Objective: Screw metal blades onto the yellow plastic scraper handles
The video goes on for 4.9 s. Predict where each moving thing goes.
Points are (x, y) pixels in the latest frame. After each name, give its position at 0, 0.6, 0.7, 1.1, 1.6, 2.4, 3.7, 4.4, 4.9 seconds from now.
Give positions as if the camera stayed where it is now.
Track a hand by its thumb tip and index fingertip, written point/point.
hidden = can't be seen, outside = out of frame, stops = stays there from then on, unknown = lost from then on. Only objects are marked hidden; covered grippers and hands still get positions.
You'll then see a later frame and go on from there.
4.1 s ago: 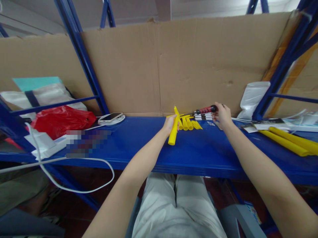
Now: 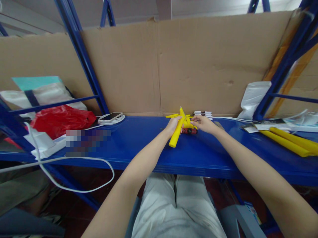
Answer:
left hand: (181, 117)/(186, 120) (186, 118)/(189, 125) (186, 118)/(189, 125) (181, 117)/(184, 120) (182, 117)/(185, 121) (189, 116)/(187, 121) (181, 117)/(186, 119) (183, 119)/(185, 118) (183, 121)/(184, 117)
right hand: (190, 122)/(191, 122) (192, 120)/(193, 121) (192, 120)/(193, 121) (208, 117)/(206, 118) (212, 124)/(211, 125) (198, 111)/(194, 115) (215, 115)/(207, 116) (210, 116)/(207, 115) (190, 128)/(192, 128)

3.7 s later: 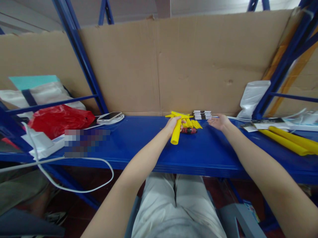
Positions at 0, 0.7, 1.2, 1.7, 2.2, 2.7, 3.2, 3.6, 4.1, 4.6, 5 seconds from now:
red and black screwdriver: (184, 131) (184, 131) (184, 131) (185, 129) (196, 117) (204, 108) (202, 108) (202, 108) (200, 107) stops
left hand: (181, 117)/(186, 119) (183, 118)/(184, 117) (183, 121)/(183, 116) (180, 118)/(173, 114) (178, 118)/(171, 114) (184, 121)/(177, 116) (185, 122)/(179, 116) (185, 122)/(179, 116) (181, 121)/(176, 114) (177, 119)/(172, 111) (177, 119)/(173, 110)
right hand: (214, 115)/(206, 115) (210, 115)/(207, 114) (190, 127)/(192, 127) (188, 133)/(193, 132) (203, 102)/(208, 108) (219, 95)/(220, 104) (217, 96)/(217, 104) (216, 96)/(217, 104) (214, 98)/(213, 102) (210, 98)/(212, 105) (211, 97)/(214, 104)

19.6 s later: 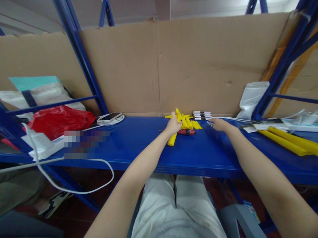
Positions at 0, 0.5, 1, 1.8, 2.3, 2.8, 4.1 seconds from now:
yellow plastic scraper handle: (174, 130) (179, 132) (180, 131) (175, 131) (178, 132) (182, 129) (177, 126)
left hand: (181, 122)/(179, 114) (188, 128)/(189, 120) (188, 128)/(190, 120) (181, 123)/(180, 115) (187, 124)/(183, 117) (191, 120)/(192, 117) (180, 125)/(191, 117)

